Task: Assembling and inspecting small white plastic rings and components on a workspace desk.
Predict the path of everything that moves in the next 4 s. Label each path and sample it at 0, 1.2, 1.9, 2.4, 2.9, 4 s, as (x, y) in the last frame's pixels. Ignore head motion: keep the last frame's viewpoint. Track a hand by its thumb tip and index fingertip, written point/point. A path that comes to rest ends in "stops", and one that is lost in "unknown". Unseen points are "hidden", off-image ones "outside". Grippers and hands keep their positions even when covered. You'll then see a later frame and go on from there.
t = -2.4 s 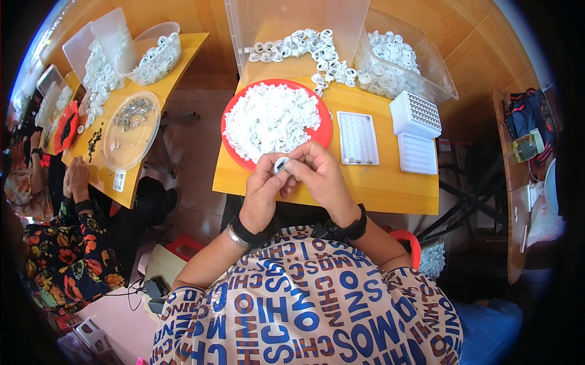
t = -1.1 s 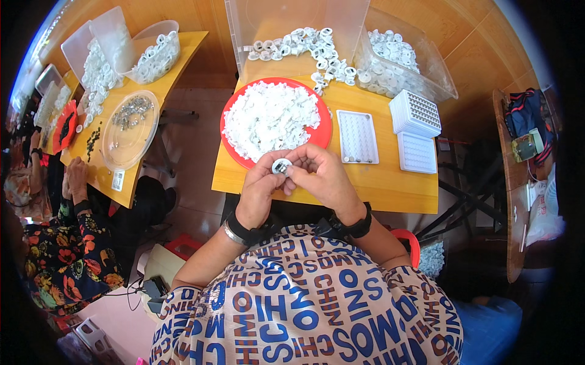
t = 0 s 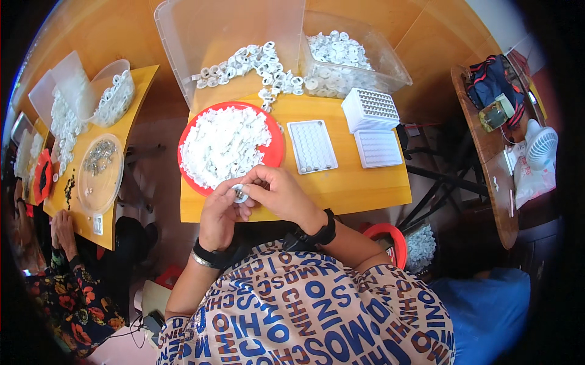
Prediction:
round white plastic housing with button cells: (239, 193) (228, 186) (228, 188) (228, 188) (234, 189) (237, 188)
small white plastic cover: hidden hidden hidden (256, 135) (245, 156) (235, 170)
left hand: (229, 189)/(245, 181) (215, 184)/(230, 178) (213, 184)/(230, 181) (214, 184)/(230, 182) (220, 184)/(234, 184) (221, 182)/(235, 183)
right hand: (245, 188)/(245, 188) (265, 145)/(267, 138) (263, 143)/(263, 135) (260, 139)/(259, 135) (249, 156)/(244, 155) (241, 172)/(232, 163)

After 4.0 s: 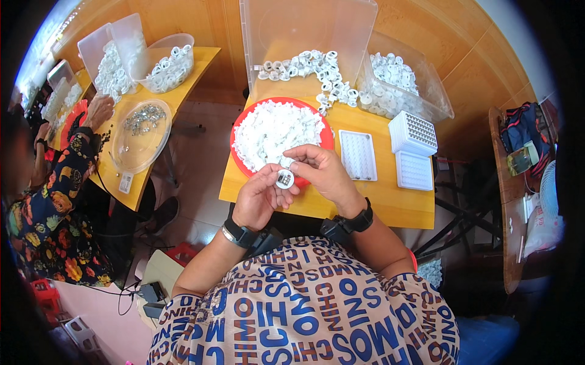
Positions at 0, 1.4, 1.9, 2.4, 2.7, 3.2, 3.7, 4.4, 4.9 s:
small white plastic cover: (286, 162) (293, 165) (281, 175) (281, 176) (280, 177) (281, 178) (284, 178) (277, 179) (277, 179)
right hand: (292, 164)/(284, 154) (298, 165)/(297, 160) (288, 174)/(286, 168) (288, 175)/(290, 170) (286, 177)/(288, 175) (287, 178)/(287, 169) (289, 180)/(289, 169) (282, 182)/(286, 176) (281, 180)/(286, 173)

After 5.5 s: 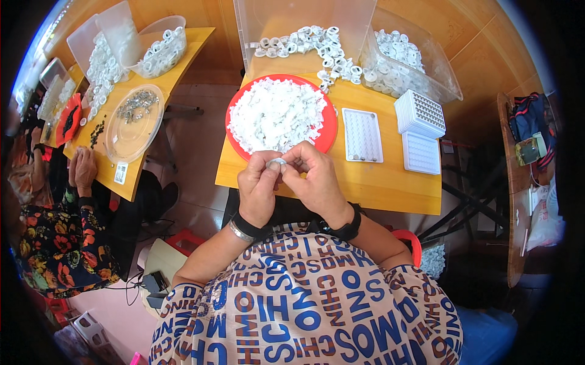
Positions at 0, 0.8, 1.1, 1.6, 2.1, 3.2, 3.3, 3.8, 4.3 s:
small white plastic cover: (276, 163) (277, 166) (279, 166) (285, 165) (288, 167) (281, 168) stops
right hand: (281, 166)/(286, 161) (283, 166)/(287, 164) (284, 167)/(288, 165) (296, 161)/(290, 158) (298, 161)/(292, 159) (287, 171)/(290, 166) stops

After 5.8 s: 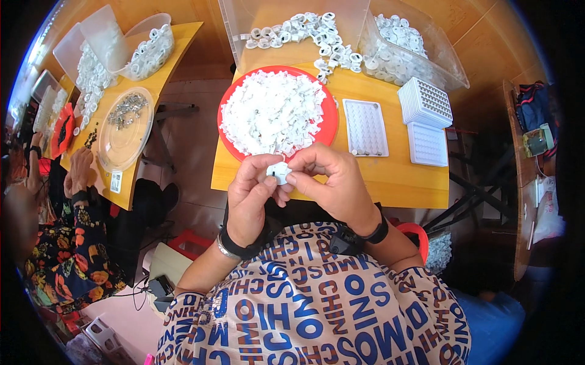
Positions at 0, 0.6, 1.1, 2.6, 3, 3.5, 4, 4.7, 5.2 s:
small white plastic cover: (282, 172) (280, 175) (280, 175) (282, 175) (283, 176) (289, 169) (292, 168) (295, 163) (292, 168)
left hand: (270, 178)/(279, 158) (271, 181)/(280, 163) (271, 180)/(281, 164) (270, 173)/(280, 161) (265, 169)/(275, 158) (259, 164)/(273, 157) (263, 165)/(278, 161) stops
right hand: (294, 176)/(293, 170) (292, 176)/(293, 171) (291, 178)/(293, 173) (289, 174)/(292, 172) (291, 175)/(287, 168) (296, 171)/(288, 161) (297, 170)/(289, 161) (299, 163)/(287, 154) (298, 166)/(290, 162)

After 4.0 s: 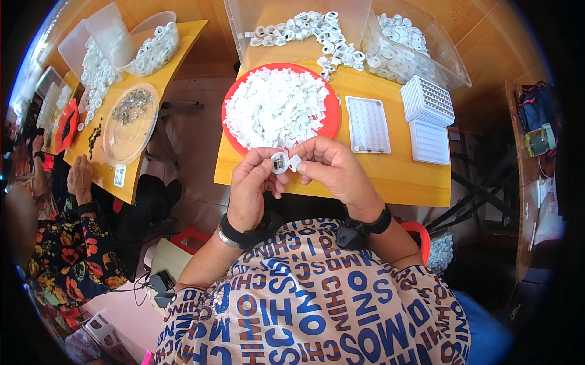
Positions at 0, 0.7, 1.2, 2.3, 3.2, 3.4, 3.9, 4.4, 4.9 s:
small white plastic cover: (294, 162) (298, 157) (294, 162) (288, 158) (288, 161) (287, 162) (285, 160) stops
right hand: (299, 164)/(292, 156) (301, 158)/(290, 149) (301, 161)/(292, 157) (298, 156)/(291, 153) (294, 166)/(288, 154) (295, 169)/(288, 156) (294, 162)/(292, 157) (295, 153)/(291, 154) (297, 153)/(293, 155)

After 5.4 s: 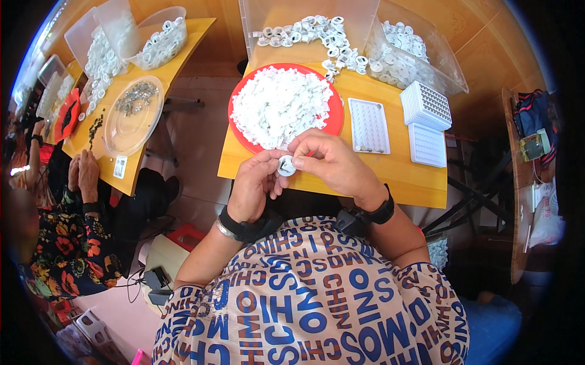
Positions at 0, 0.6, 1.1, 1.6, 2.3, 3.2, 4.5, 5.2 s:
round white plastic housing with button cells: (286, 166) (286, 166) (285, 166) (287, 165) (287, 165) (293, 178) (284, 176) (285, 163)
small white plastic cover: (288, 163) (287, 165) (286, 165) (287, 164) (288, 164) (291, 161) hidden (520, 190)
left hand: (273, 159)/(289, 158) (275, 160)/(291, 158) (273, 159)/(289, 158) (277, 161)/(291, 158) (278, 161)/(289, 158) (287, 165)/(297, 170) (278, 160)/(285, 168) (273, 148)/(285, 156)
right hand: (297, 160)/(300, 163) (294, 166)/(299, 167) (295, 165)/(301, 165) (295, 159)/(296, 161) (294, 154)/(288, 159) (299, 150)/(292, 153) (410, 116)/(408, 118) (526, 187)/(525, 190)

